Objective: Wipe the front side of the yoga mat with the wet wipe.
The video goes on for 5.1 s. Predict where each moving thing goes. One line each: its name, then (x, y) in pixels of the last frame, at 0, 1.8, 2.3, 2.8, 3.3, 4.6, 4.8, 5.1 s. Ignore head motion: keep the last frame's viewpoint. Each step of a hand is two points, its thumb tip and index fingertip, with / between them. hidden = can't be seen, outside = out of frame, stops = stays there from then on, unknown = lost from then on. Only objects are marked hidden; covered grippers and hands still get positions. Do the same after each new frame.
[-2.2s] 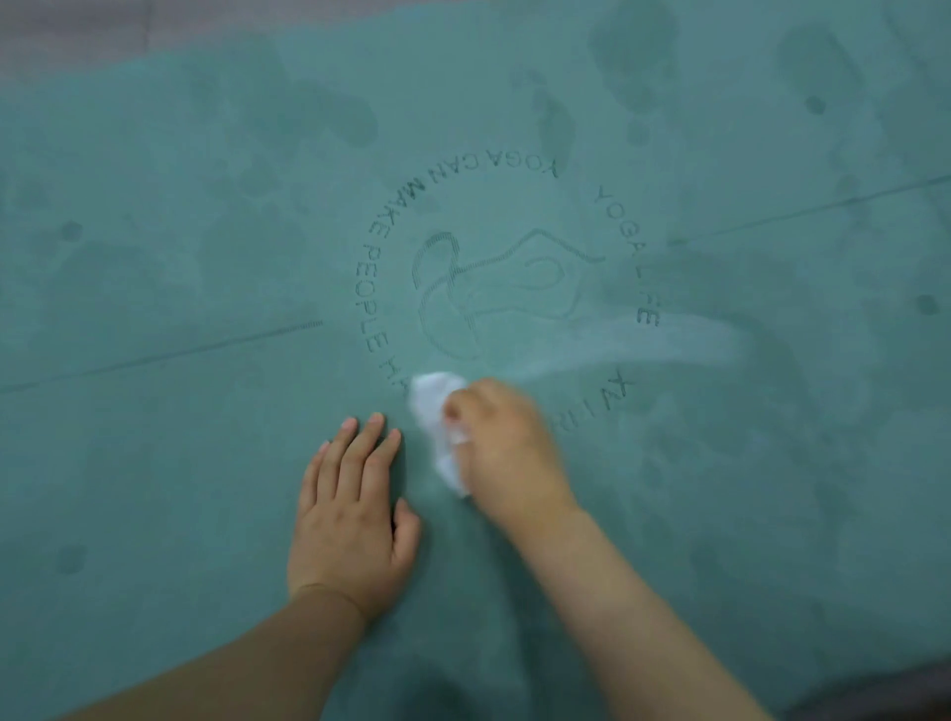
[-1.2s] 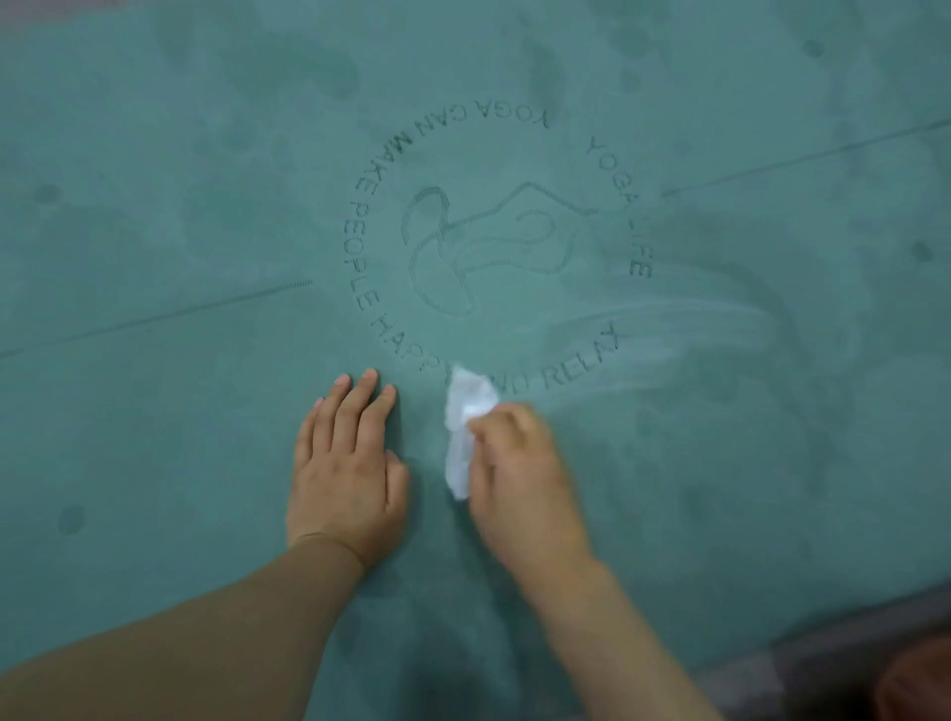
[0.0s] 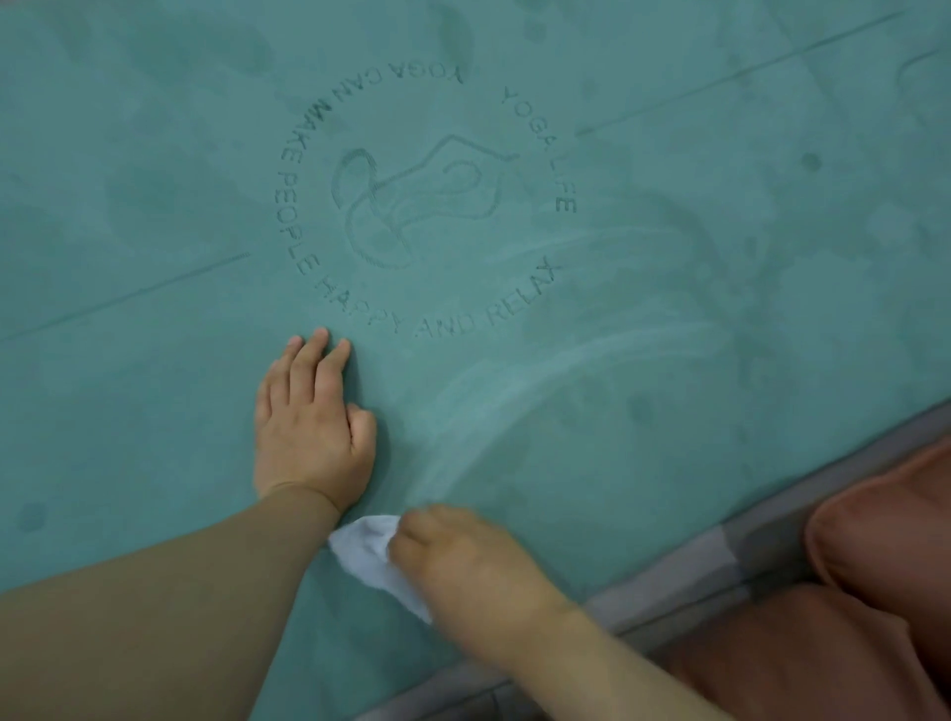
white wet wipe: (379, 560) (719, 484) (649, 492) (453, 603) (370, 344) (519, 384) (545, 431) (452, 152)
right hand: (416, 565)/(396, 548) (737, 494)/(713, 479) (656, 517)/(657, 504) (486, 579)/(499, 592) (420, 356)/(397, 354) (531, 394)/(528, 396) (563, 426)/(551, 433) (467, 170)/(466, 157)

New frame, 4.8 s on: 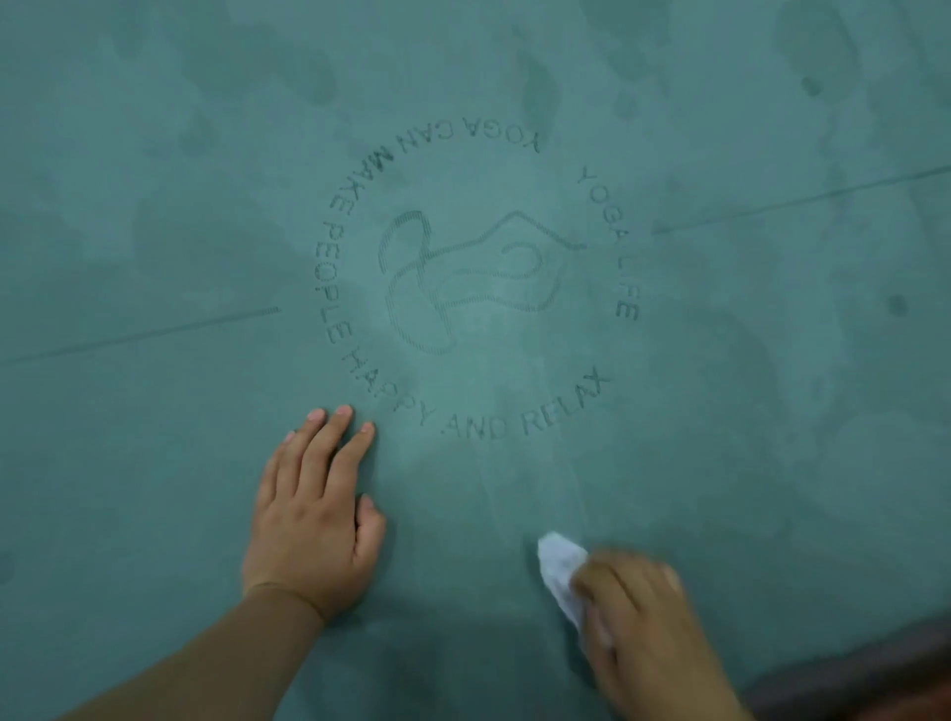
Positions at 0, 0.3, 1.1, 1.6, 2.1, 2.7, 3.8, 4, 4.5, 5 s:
white wet wipe: (565, 574) (514, 232) (612, 330) (551, 206) (722, 512) (785, 527) (765, 402) (766, 400) (761, 405) (754, 406)
left hand: (362, 494)/(356, 429) (364, 496)/(357, 429) (365, 495)/(354, 428) (365, 495)/(354, 428) (366, 495)/(352, 427) (368, 496)/(353, 427) (368, 495)/(352, 425) (366, 495)/(358, 426) (659, 353)/(637, 284) (679, 341)/(651, 280)
right hand: (586, 577)/(570, 574) (527, 254)/(528, 238) (619, 363)/(619, 353) (580, 225)/(569, 210) (723, 516)/(719, 515) (782, 545)/(780, 539) (771, 433)/(776, 409) (772, 430)/(774, 407) (759, 429)/(765, 409) (755, 427)/(771, 408)

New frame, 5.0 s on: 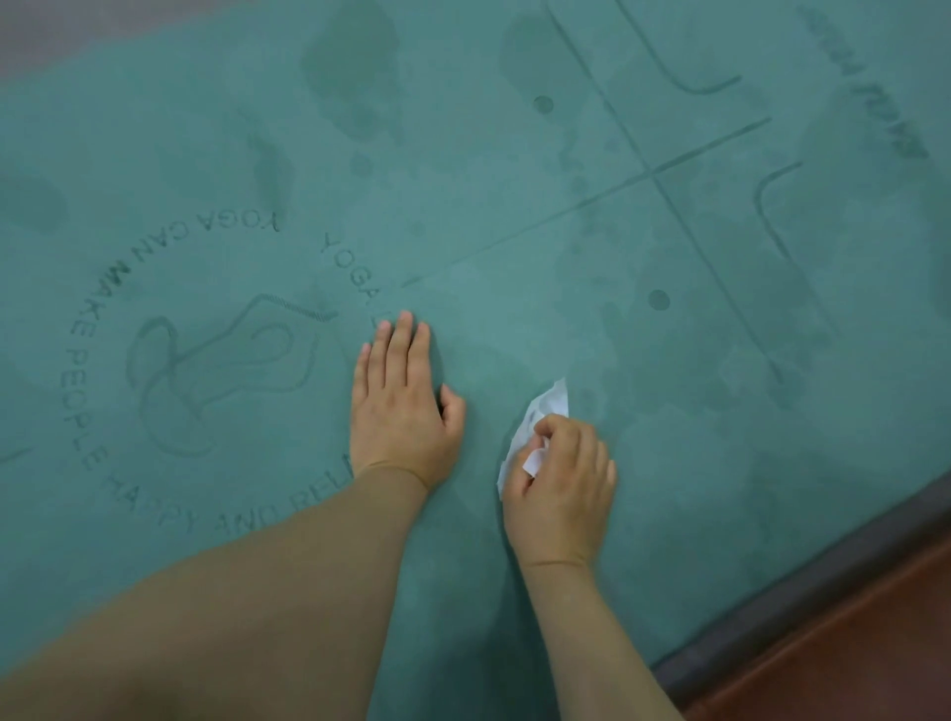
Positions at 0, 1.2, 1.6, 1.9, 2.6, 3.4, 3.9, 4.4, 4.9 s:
white wet wipe: (532, 431) (494, 264) (424, 315) (556, 248) (451, 373) (699, 254) (723, 286) (751, 297) (762, 313)
left hand: (440, 387)/(414, 329) (440, 389)/(417, 340) (441, 389)/(420, 345) (441, 392)/(422, 345) (440, 384)/(426, 342) (430, 382)/(423, 340) (486, 556)/(445, 490) stops
right hand: (539, 451)/(543, 432) (519, 275)/(511, 272) (450, 322)/(447, 325) (573, 266)/(569, 265) (455, 393)/(449, 385) (696, 288)/(687, 286) (726, 330)/(715, 325) (749, 336)/(739, 328) (766, 347)/(754, 342)

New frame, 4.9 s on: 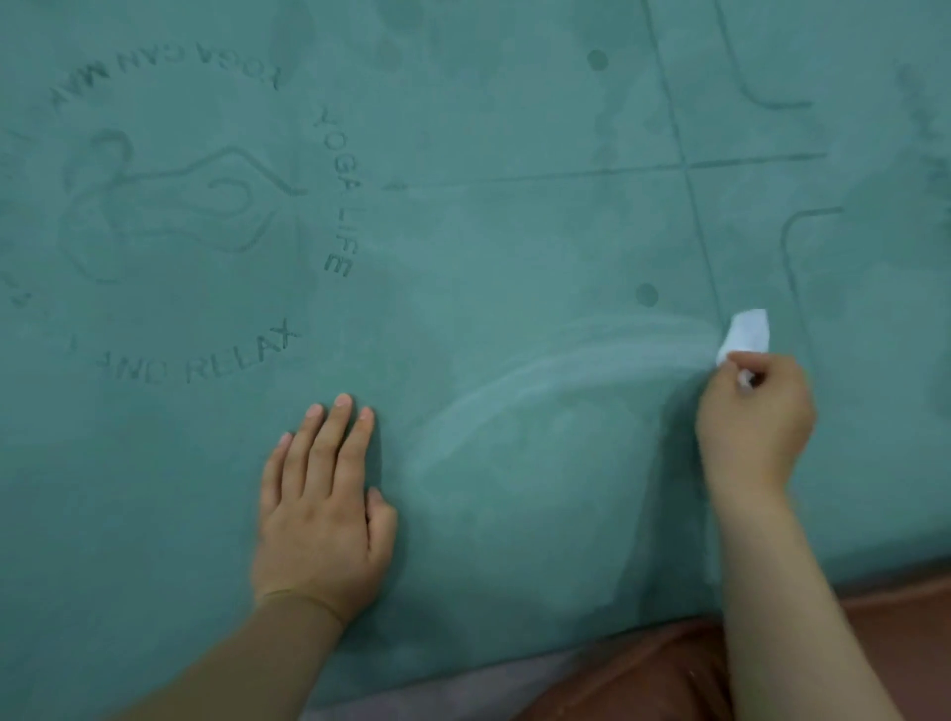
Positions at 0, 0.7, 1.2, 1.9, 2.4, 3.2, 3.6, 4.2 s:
white wet wipe: (746, 340) (384, 455) (467, 444) (485, 488) (434, 519) (599, 531) (517, 640) (464, 665)
right hand: (738, 376)/(728, 370) (407, 497)/(393, 490) (479, 492)/(465, 480) (523, 524)/(491, 483) (464, 546)/(435, 497) (614, 546)/(622, 565) (558, 649)/(557, 650) (490, 652)/(496, 655)

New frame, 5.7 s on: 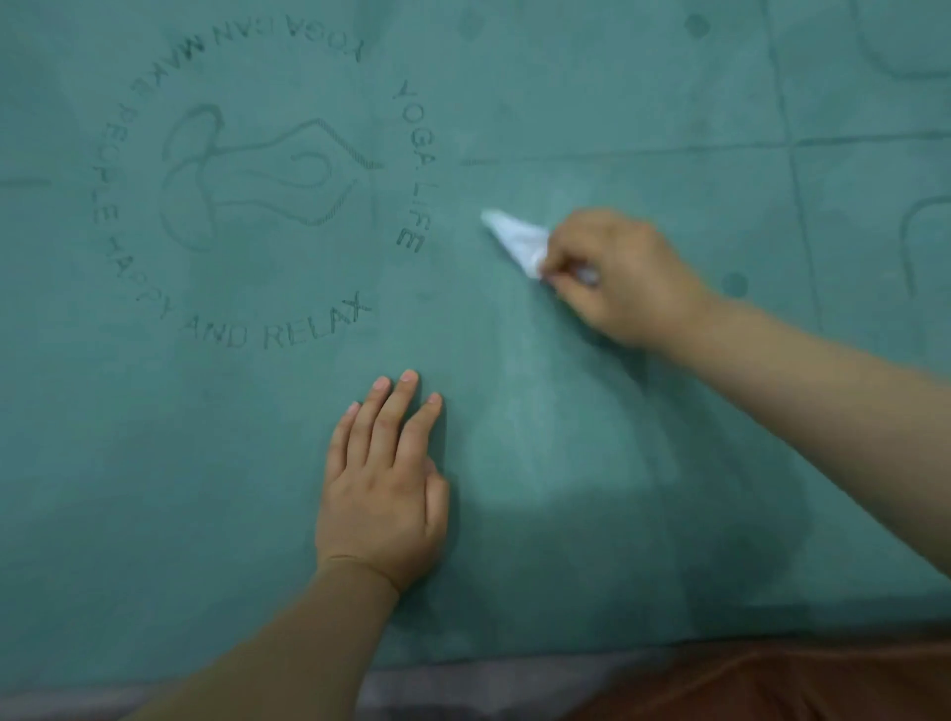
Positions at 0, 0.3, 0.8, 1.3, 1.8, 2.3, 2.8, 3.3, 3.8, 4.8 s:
white wet wipe: (528, 247) (546, 408) (645, 563) (676, 600) (686, 403) (743, 172) (739, 198) (826, 501) (868, 476) outside
left hand: (423, 464)/(426, 399) (424, 461)/(425, 397) (423, 463)/(424, 398) (424, 460)/(422, 399) (424, 459)/(422, 398) (425, 459)/(423, 398) (424, 460)/(422, 399) (425, 460)/(418, 400) (426, 464)/(420, 400) (793, 270)/(775, 198)
right hand: (558, 269)/(554, 272) (577, 443)/(557, 470) (684, 562)/(669, 547) (712, 592)/(699, 591) (723, 428)/(716, 431) (763, 206)/(760, 207) (775, 246)/(767, 254) (835, 535)/(848, 553) (877, 522)/(879, 516) outside

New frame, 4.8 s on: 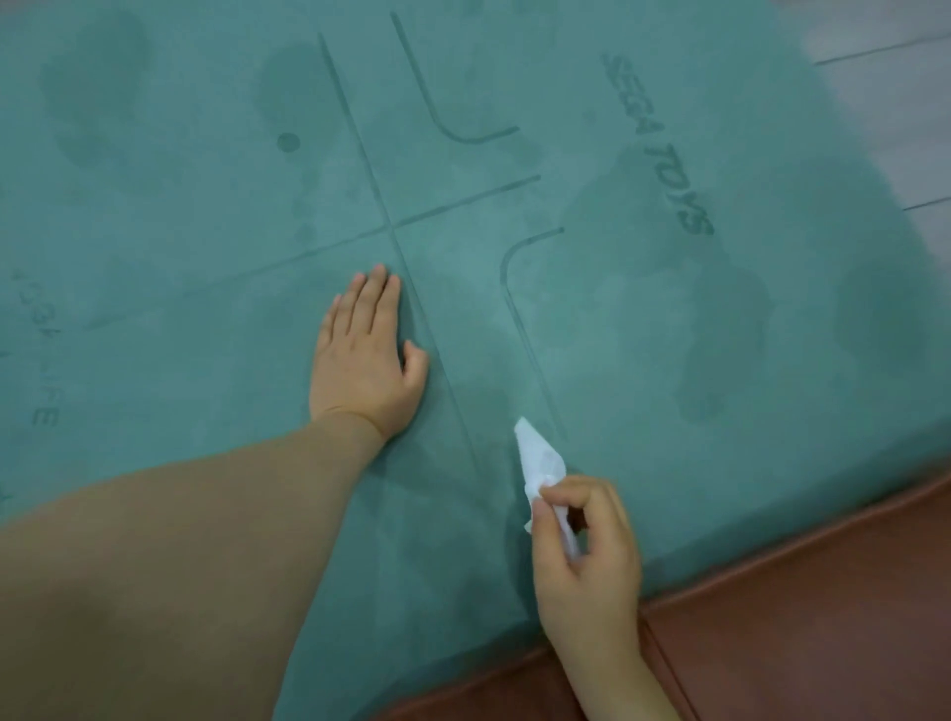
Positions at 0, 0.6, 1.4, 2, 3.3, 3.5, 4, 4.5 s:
white wet wipe: (544, 477) (473, 216) (692, 135) (568, 144) (799, 162) (551, 199) (807, 166) (684, 162)
right hand: (546, 503)/(545, 500) (499, 233)/(496, 230) (689, 158)/(695, 152) (568, 185)/(568, 173) (801, 189)/(797, 188) (564, 237)/(553, 229) (799, 198)/(794, 194) (706, 186)/(693, 177)

